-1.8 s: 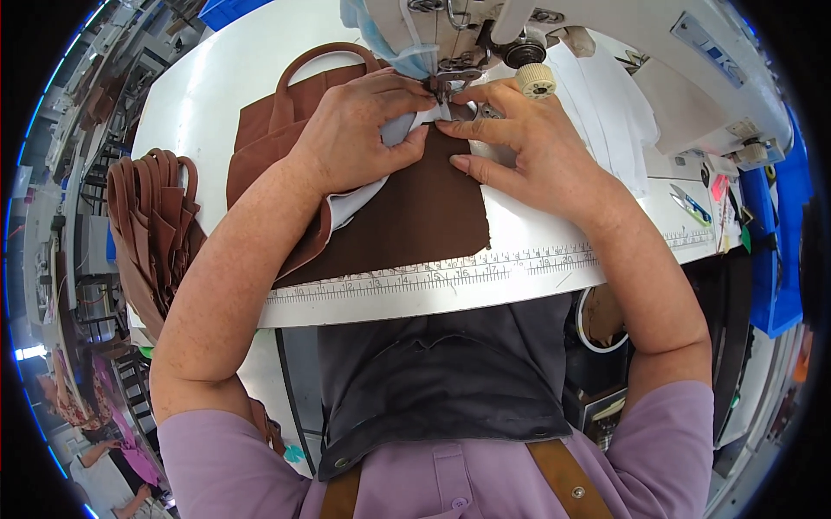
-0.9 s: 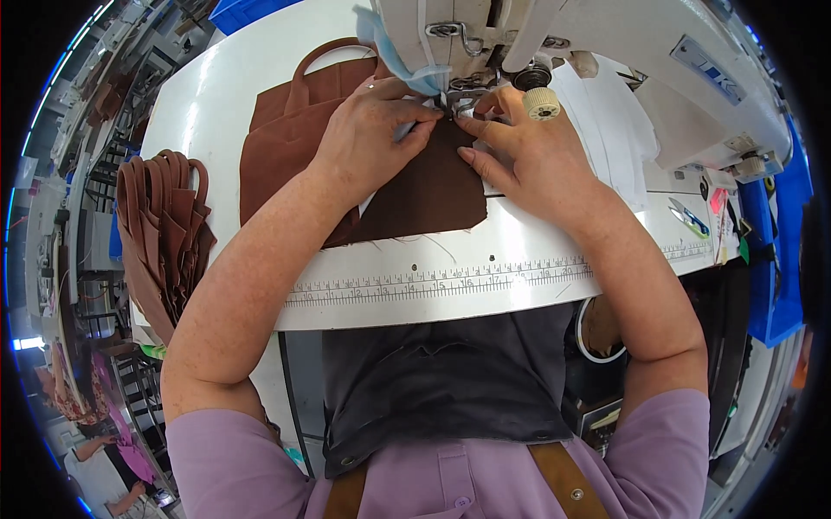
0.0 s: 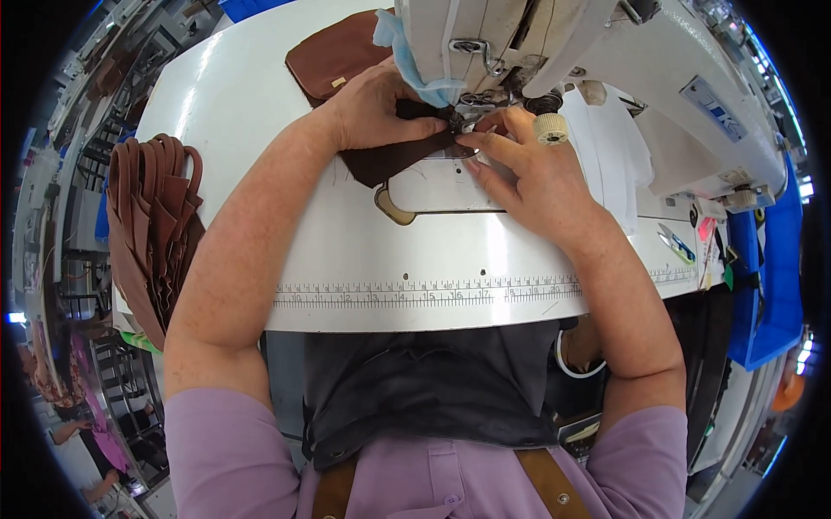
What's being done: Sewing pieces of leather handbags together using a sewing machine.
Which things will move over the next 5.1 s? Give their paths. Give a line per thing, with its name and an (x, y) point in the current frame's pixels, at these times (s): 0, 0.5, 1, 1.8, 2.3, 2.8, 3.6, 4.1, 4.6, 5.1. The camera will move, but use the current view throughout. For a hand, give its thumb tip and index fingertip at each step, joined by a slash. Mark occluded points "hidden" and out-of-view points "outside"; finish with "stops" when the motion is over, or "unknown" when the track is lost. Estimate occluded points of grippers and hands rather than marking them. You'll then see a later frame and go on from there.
brown leather handbag panel with handle: (366, 97) (360, 83) (291, 141) (304, 331) (330, 274) (357, 342) (202, 424) (178, 434) stops
left hand: (437, 127)/(433, 102) (438, 115)/(438, 102) (401, 118)/(393, 84) (327, 265)/(307, 232) (343, 168)/(296, 126) (289, 298)/(279, 276) (182, 433)/(173, 434) (145, 199)/(130, 182) (130, 172)/(124, 182) (78, 239)/(90, 234)
right hand: (474, 168)/(469, 144) (480, 162)/(473, 131) (482, 155)/(477, 131) (426, 265)/(376, 231) (433, 283)/(398, 233) (474, 280)/(455, 227) (488, 271)/(468, 231) (433, 286)/(402, 252) (224, 287)/(182, 257) (159, 266)/(138, 229)

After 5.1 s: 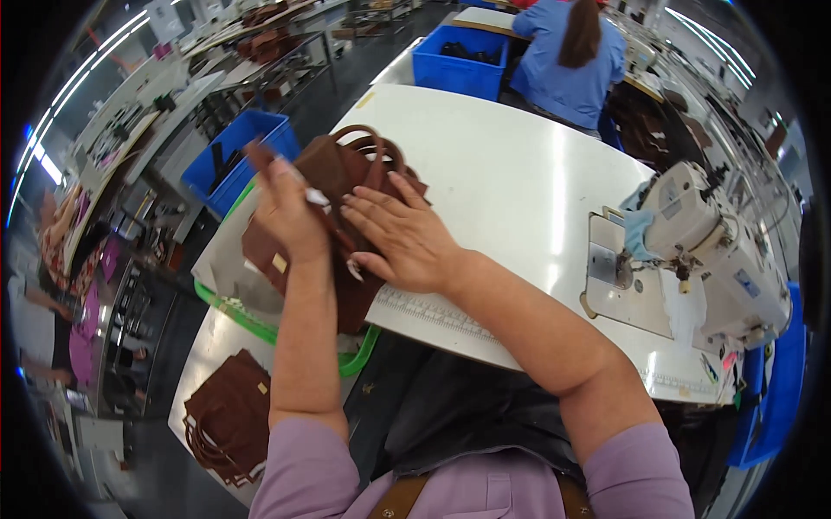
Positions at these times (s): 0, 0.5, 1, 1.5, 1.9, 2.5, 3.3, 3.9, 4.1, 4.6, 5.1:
brown leather handbag panel with handle: (301, 227) (275, 375) (542, 361) (555, 359) (560, 382) (554, 379) (565, 389) (579, 392) stops
left hand: (275, 164)/(295, 173) (309, 454)/(281, 419) (586, 444)/(571, 439) (587, 432)/(577, 419) (599, 376)/(616, 332) (582, 330)/(565, 293) (586, 335)/(593, 325) (599, 355)/(603, 344) (593, 357)/(599, 343) (595, 365)/(599, 357) (584, 375)/(581, 368)
right hand: (358, 257)/(349, 210) (341, 258)/(336, 218) (468, 410)/(453, 401) (641, 319)/(626, 316) (601, 310)/(603, 303) (587, 311)/(596, 299) (604, 347)/(624, 335) (604, 369)/(626, 353) (605, 370)/(629, 351) (603, 379)/(627, 356) (600, 389)/(624, 366)

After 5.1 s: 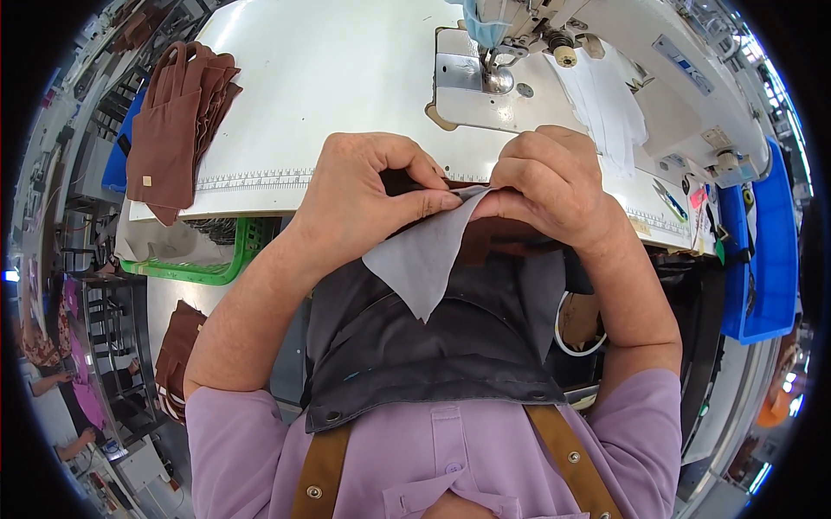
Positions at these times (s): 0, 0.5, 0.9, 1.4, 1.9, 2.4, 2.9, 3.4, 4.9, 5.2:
brown leather handbag panel with handle: (448, 234) (447, 236) (438, 237) (439, 239) (442, 223) (451, 207) (462, 185) (459, 179) (463, 176) (464, 173)
left hand: (442, 201)/(434, 192) (446, 198)/(438, 190) (429, 202)/(425, 191) (433, 210)/(422, 198) (440, 179)/(425, 134) (472, 111)/(471, 86) (470, 82)/(468, 76) (469, 74)/(466, 69) (481, 108)/(483, 95) (480, 105)/(481, 92)
right hand: (475, 218)/(494, 176) (483, 199)/(494, 187) (492, 197)/(494, 186) (492, 207)/(498, 195) (493, 184)/(495, 161) (511, 118)/(511, 116) (515, 107)/(496, 96) (517, 100)/(497, 90) stops

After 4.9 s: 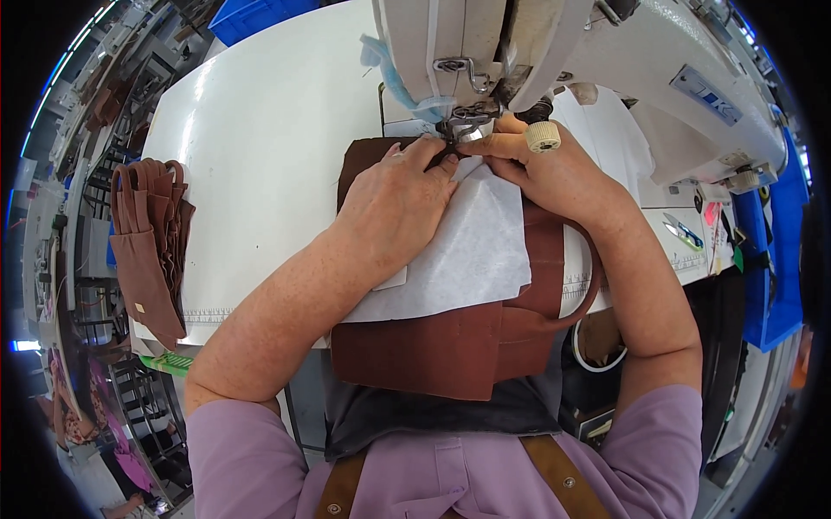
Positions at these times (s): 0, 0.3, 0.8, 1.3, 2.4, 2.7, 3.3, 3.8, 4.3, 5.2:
brown leather handbag panel with handle: (444, 266) (445, 262) (440, 258) (417, 255) (354, 191) (356, 182) (356, 162) (359, 171) (359, 165) (355, 144)
left hand: (451, 181)/(451, 160) (450, 177)/(449, 156) (446, 172)/(447, 153) (444, 189)/(438, 147) (428, 207)/(440, 169) (427, 197)/(440, 166) (420, 168)/(415, 121) (418, 169)/(426, 144) (426, 174)/(437, 160) (427, 148)/(433, 139)
right hand: (494, 159)/(467, 144) (490, 155)/(474, 144) (487, 147)/(475, 140) (489, 159)/(484, 150) (476, 207)/(467, 169) (476, 200)/(469, 162) (463, 186)/(461, 154) (458, 184)/(461, 158) (470, 174)/(467, 165) (482, 158)/(480, 137)

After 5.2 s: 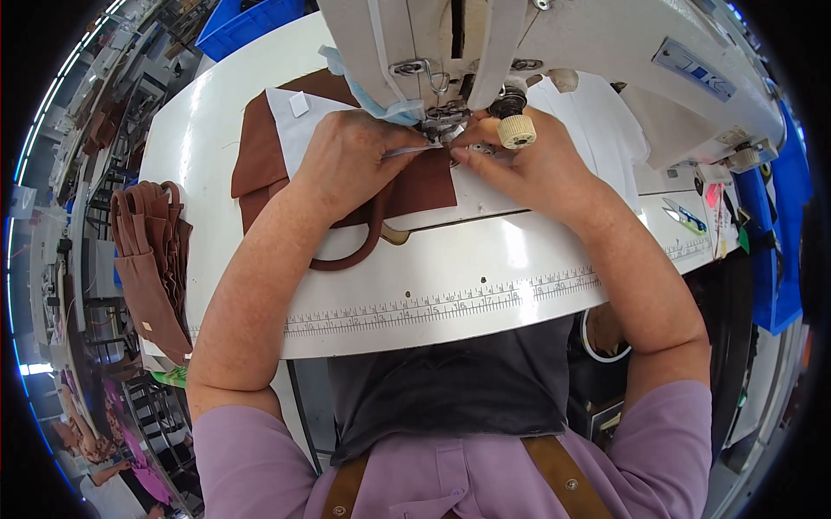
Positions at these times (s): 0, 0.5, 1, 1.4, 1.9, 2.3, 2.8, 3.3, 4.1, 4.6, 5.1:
brown leather handbag panel with handle: (340, 153) (339, 154) (341, 164) (329, 172) (341, 316) (319, 321) (338, 327) (346, 325) (345, 338) (362, 364) (381, 401)
left hand: (413, 151)/(419, 141) (414, 153)/(419, 145) (411, 169)/(420, 156) (414, 171)/(410, 157) (268, 291)/(258, 283) (214, 319)/(225, 324) (235, 338)/(246, 340) (428, 401)/(416, 369) (405, 291)/(397, 251) (407, 309)/(380, 291) (362, 379)/(344, 380)
right hand: (468, 157)/(465, 136) (520, 78)/(498, 111) (516, 81)/(499, 123) (499, 91)/(491, 126) (467, 177)/(469, 178) (443, 266)/(404, 258) (414, 274)/(410, 226) (407, 235)/(410, 240) (413, 270)/(418, 259) (420, 315)/(421, 301) (417, 366)/(422, 354)

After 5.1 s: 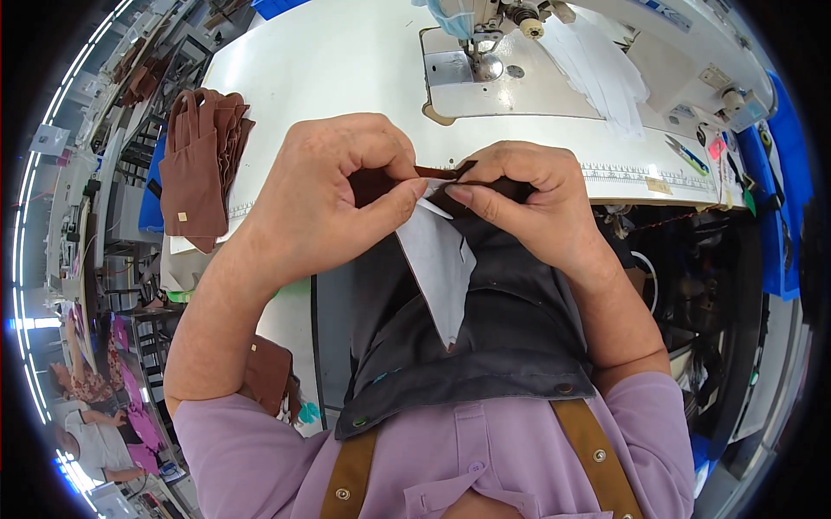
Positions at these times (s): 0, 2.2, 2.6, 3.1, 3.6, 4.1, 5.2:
brown leather handbag panel with handle: (422, 227) (397, 183) (392, 177) (390, 168) (399, 157) (406, 124) (406, 121)
left hand: (412, 191)/(395, 190) (446, 118)/(449, 111) (446, 121)/(443, 86) (443, 157)/(449, 132) (443, 128)/(455, 108) (454, 90)/(465, 74) (455, 84)/(465, 71)
right hand: (459, 196)/(463, 188) (471, 160)/(469, 144) (474, 173)/(461, 147) (478, 172)/(465, 147) (483, 150)/(470, 123) (486, 112)/(478, 91) (489, 108)/(485, 90)

